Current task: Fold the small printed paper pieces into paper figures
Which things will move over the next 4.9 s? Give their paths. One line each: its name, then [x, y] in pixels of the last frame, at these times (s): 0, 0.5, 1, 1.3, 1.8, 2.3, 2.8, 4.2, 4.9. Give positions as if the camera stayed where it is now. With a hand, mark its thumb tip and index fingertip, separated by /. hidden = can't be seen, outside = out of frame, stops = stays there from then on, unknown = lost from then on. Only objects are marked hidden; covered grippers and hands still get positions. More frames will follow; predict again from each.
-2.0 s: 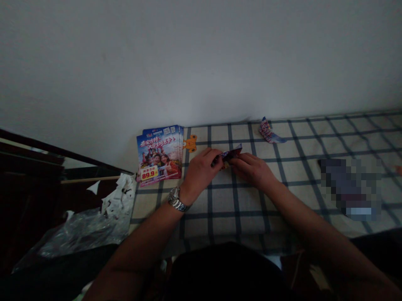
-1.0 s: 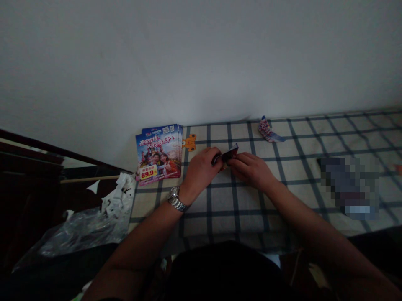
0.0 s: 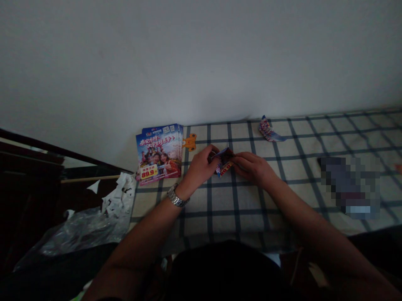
colorful folded printed paper piece: [224, 161] [225, 161] [228, 161] [230, 160] [229, 161] [228, 159] [228, 158] [227, 167] [231, 171]
left hand: [216, 159]/[220, 156] [220, 159]/[222, 155] [223, 158]/[223, 156] [225, 158]/[226, 155] [222, 159]/[225, 153] [219, 159]/[223, 154] [222, 157]/[220, 154] [223, 155]/[220, 161] [230, 163]/[229, 162]
right hand: [234, 167]/[229, 163] [236, 165]/[231, 164] [237, 163]/[236, 152] [240, 160]/[235, 152] [242, 159]/[236, 153] [241, 157]/[235, 155] [240, 158]/[234, 156] [237, 165]/[232, 159] [238, 164]/[232, 161]

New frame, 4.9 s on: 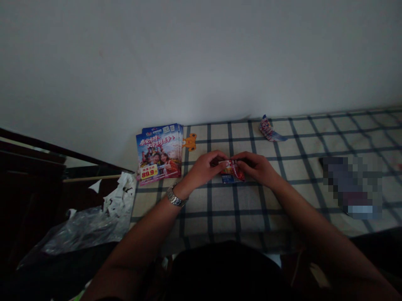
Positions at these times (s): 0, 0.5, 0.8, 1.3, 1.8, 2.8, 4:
colorful folded printed paper piece: [231, 171] [229, 160] [227, 159] [230, 160] [232, 165] [229, 162] [228, 163]
left hand: [230, 163]/[229, 162] [224, 156]/[219, 153] [222, 155]/[218, 151] [221, 161]/[223, 150] [230, 167]/[230, 160] [226, 161]/[227, 156] [226, 161]/[227, 157]
right hand: [238, 164]/[232, 161] [243, 155]/[240, 151] [237, 161]/[237, 155] [238, 160]/[238, 157] [238, 161]/[235, 157] [233, 163]/[230, 152] [231, 165]/[226, 157]

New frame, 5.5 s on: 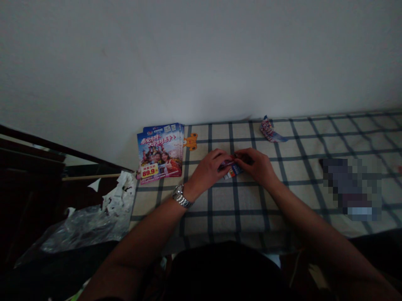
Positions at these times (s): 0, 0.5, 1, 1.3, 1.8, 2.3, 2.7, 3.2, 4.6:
left hand: [231, 167]/[234, 161] [228, 162]/[228, 157] [223, 160]/[223, 160] [223, 160]/[222, 161] [222, 163]/[221, 163] [223, 162]/[222, 160] [226, 165]/[222, 162] [229, 164]/[225, 159] [234, 173]/[235, 165]

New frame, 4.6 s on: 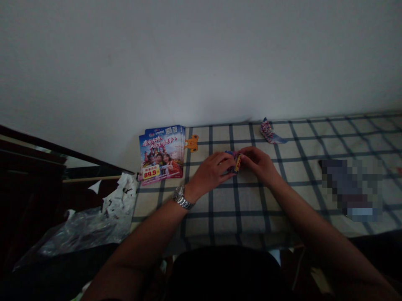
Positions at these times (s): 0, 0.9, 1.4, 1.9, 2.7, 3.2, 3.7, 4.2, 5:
left hand: [235, 175]/[235, 167] [230, 168]/[233, 162] [229, 167]/[229, 163] [227, 165]/[226, 159] stops
right hand: [241, 157]/[240, 155] [239, 160]/[237, 157] [237, 161]/[235, 155] [235, 164]/[231, 156] [232, 167]/[229, 156] [233, 166]/[228, 155] [234, 165]/[227, 158] [233, 167]/[227, 159] [232, 167]/[228, 160]

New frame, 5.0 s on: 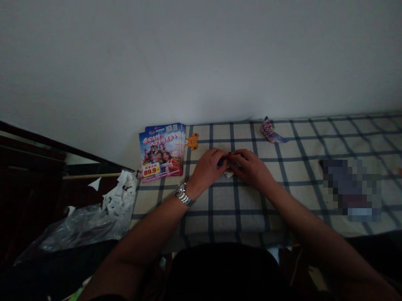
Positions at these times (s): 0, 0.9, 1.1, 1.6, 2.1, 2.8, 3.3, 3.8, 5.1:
left hand: [225, 161]/[227, 159] [228, 165]/[230, 160] [229, 166]/[230, 161] [231, 169]/[229, 156] [234, 169]/[235, 157] [228, 160]/[228, 159] [229, 160]/[229, 158] [226, 153]/[224, 157] [228, 158]/[226, 160]
right hand: [232, 166]/[228, 159] [236, 162]/[232, 158] [236, 163]/[231, 161] [236, 162]/[233, 159] [238, 160]/[236, 155] [238, 159]/[238, 156] [239, 159]/[238, 160] [241, 155]/[240, 158] [241, 156]/[239, 158]

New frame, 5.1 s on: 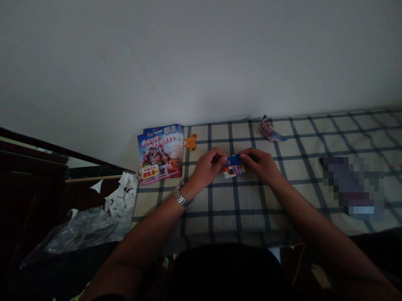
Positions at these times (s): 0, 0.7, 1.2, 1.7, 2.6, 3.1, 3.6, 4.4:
right hand: [240, 156]/[239, 158] [239, 162]/[239, 163] [236, 164]/[235, 163] [238, 160]/[238, 159] [239, 160]/[241, 156] [240, 159]/[241, 156] stops

